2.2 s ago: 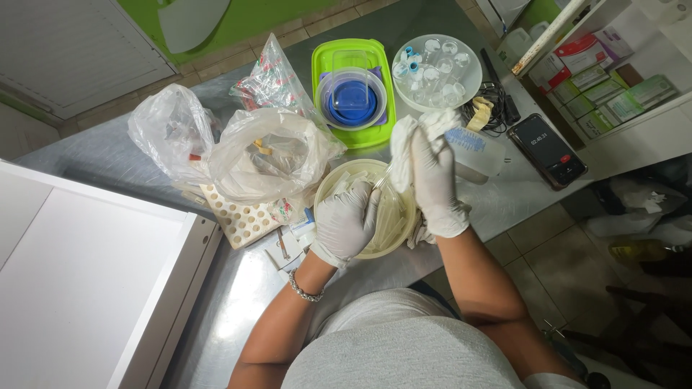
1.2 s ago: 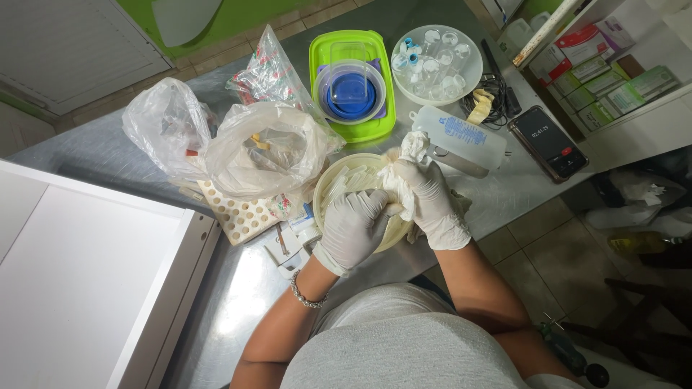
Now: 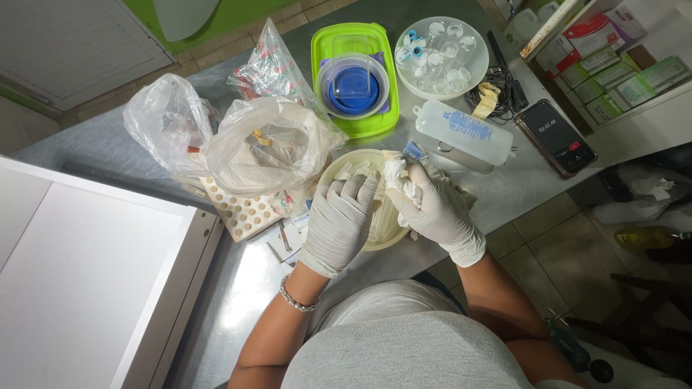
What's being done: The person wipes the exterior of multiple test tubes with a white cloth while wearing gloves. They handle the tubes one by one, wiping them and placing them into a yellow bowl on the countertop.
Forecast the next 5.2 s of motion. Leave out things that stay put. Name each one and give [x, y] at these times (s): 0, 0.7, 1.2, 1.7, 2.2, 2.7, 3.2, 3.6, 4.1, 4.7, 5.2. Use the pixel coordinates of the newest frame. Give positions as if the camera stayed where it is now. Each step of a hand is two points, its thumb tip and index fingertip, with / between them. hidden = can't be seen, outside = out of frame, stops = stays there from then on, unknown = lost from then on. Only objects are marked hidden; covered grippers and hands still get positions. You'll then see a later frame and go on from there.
crumpled white cloth: [400, 177] [375, 169] [352, 116] [367, 117] stops
clear test tube: [383, 186] [369, 189] [339, 180] hidden hidden hidden hidden hidden hidden hidden hidden
clear test tube: hidden hidden hidden hidden hidden [384, 187] [406, 191] [419, 194] [416, 193] [413, 199] [420, 203]
beige rag: [458, 197] [458, 197] [458, 197] [458, 197] [458, 197] [458, 197] [457, 192] [434, 193] [435, 196] [433, 202] [438, 200]
left hand: [378, 207]/[371, 187] [375, 209]/[377, 202] [352, 193]/[341, 175] [302, 158]/[302, 153] [287, 148]/[285, 140] [385, 194]/[394, 179] [405, 205]/[407, 191] [421, 210]/[417, 205] [414, 201]/[423, 203] [435, 207]/[431, 187] [443, 213]/[436, 205]
right hand: [387, 179]/[396, 148] [374, 170]/[372, 142] [356, 137]/[356, 80] [395, 149]/[397, 116] [433, 190]/[441, 164] [456, 206]/[465, 213] [492, 191]/[486, 184] [432, 193]/[433, 190] [446, 189]/[452, 184] [440, 215]/[441, 198] [427, 209]/[427, 169]

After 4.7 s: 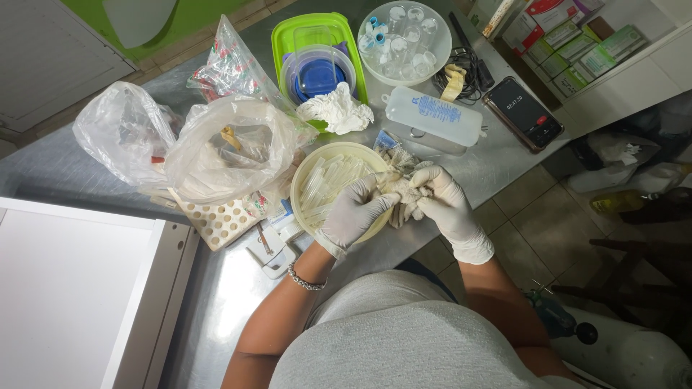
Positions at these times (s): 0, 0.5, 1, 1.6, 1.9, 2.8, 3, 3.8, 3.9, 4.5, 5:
crumpled white cloth: [335, 109] [335, 109] [335, 109] [335, 109] [335, 109] [335, 109] [335, 109] [335, 109] [335, 109] [317, 111] [358, 120]
clear test tube: [387, 188] [393, 192] [380, 184] [383, 186] [384, 188] [392, 191] [391, 190] [387, 182] [352, 173] [301, 176] [292, 167]
beige rag: [405, 189] [408, 187] [408, 193] [406, 192] [405, 195] [410, 198] [410, 201] [412, 199] [428, 179] stops
left hand: [409, 195]/[404, 175] [415, 200]/[409, 192] [379, 189]/[380, 171] [381, 191]/[378, 179] [384, 193]/[379, 183] [376, 196]/[388, 188] [381, 198]/[388, 188] [371, 189]/[382, 180] [353, 185]/[358, 173] [299, 182]/[313, 181] [303, 167]/[305, 164]
right hand: [415, 202]/[415, 184] [399, 197]/[396, 157] [403, 181]/[399, 177] [398, 193]/[400, 190] [396, 193]/[412, 181] [397, 199]/[402, 192] [394, 203]/[391, 186] [401, 190]/[389, 173] [416, 166]/[401, 154] [310, 123]/[302, 89] [344, 97]/[340, 94]

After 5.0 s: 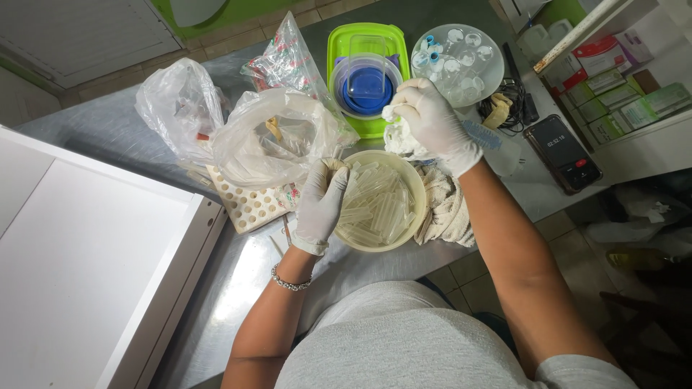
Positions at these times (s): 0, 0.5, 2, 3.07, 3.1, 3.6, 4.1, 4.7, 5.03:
crumpled white cloth: [402, 132] [420, 176] [405, 184] [405, 187] [405, 187] [407, 188] [405, 186] [407, 188] [410, 192]
clear test tube: [336, 166] [392, 185] [380, 204] [379, 205] [379, 205] [371, 196] [374, 202] [373, 199] [377, 197]
left hand: [347, 168]/[349, 165] [406, 194]/[396, 200] [378, 206]/[379, 201] [366, 204]/[375, 200] [365, 202]/[375, 200] [359, 199]/[360, 180] [372, 206]/[373, 197] [369, 205]/[369, 198] [362, 205]/[365, 194]
right hand: [396, 107]/[393, 104] [405, 209]/[405, 176] [400, 195]/[402, 187] [400, 203]/[404, 191] [401, 204]/[405, 190] [396, 198]/[392, 192] [394, 207]/[388, 193] [396, 206]/[392, 193] [400, 193]/[395, 180]

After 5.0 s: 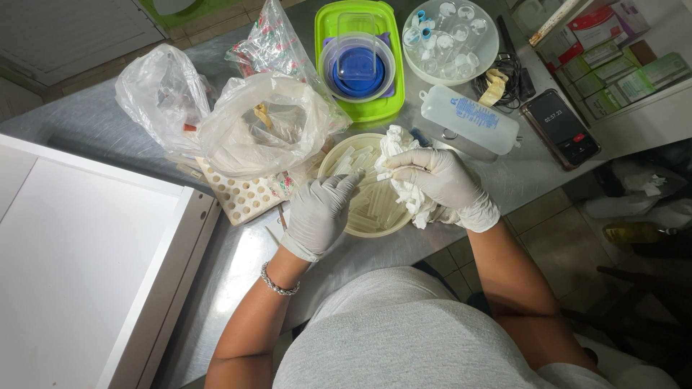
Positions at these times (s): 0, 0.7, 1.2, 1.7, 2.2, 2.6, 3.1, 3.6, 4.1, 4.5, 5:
crumpled white cloth: [403, 173] [401, 149] [386, 164] [433, 153] [414, 188] [389, 204] [403, 184] [397, 170] [377, 85] [361, 78] [366, 75]
clear test tube: [370, 180] [342, 171] [379, 187] [366, 187] [397, 198] [375, 192] [383, 201] [387, 200] hidden hidden hidden
left hand: [355, 189]/[358, 178] [338, 178]/[343, 169] [385, 187]/[387, 188] [371, 186]/[371, 172] [408, 210]/[401, 194] [379, 194]/[373, 183] [375, 206]/[368, 198] [391, 218]/[377, 229] [346, 182]/[332, 176] [290, 133]/[295, 132] [302, 133]/[300, 127]
right hand: [394, 176]/[388, 163] [422, 154]/[411, 142] [392, 167]/[396, 157] [459, 130]/[454, 129] [403, 149]/[403, 157] [383, 174]/[377, 178] [401, 173]/[411, 187] [393, 164]/[408, 168] [362, 103]/[380, 74] [364, 107]/[369, 70] [329, 131]/[314, 116]

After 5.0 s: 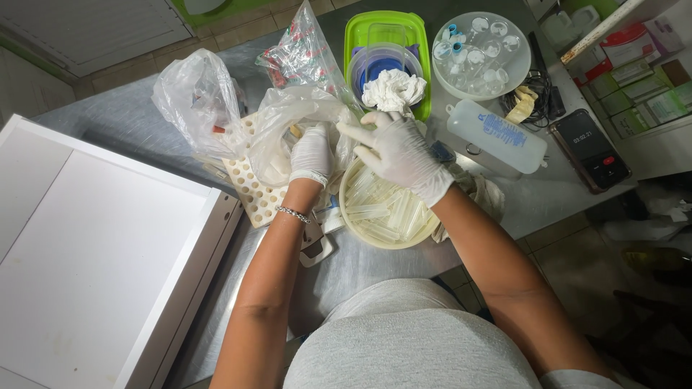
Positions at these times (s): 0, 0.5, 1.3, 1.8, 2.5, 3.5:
open translucent plastic bag: [299, 130] [296, 141] [289, 147] [296, 138] [310, 105] [481, 102]
left hand: [326, 143]/[325, 137] [325, 166]/[323, 161] [322, 151]/[325, 148] [283, 155]/[229, 132] [249, 106]/[257, 101] [429, 93]/[432, 76]
right hand: [357, 145]/[342, 129] [356, 147]/[360, 146] [341, 154]/[334, 135] [336, 145]/[338, 134] [441, 104]/[454, 72] [531, 101]/[538, 80]

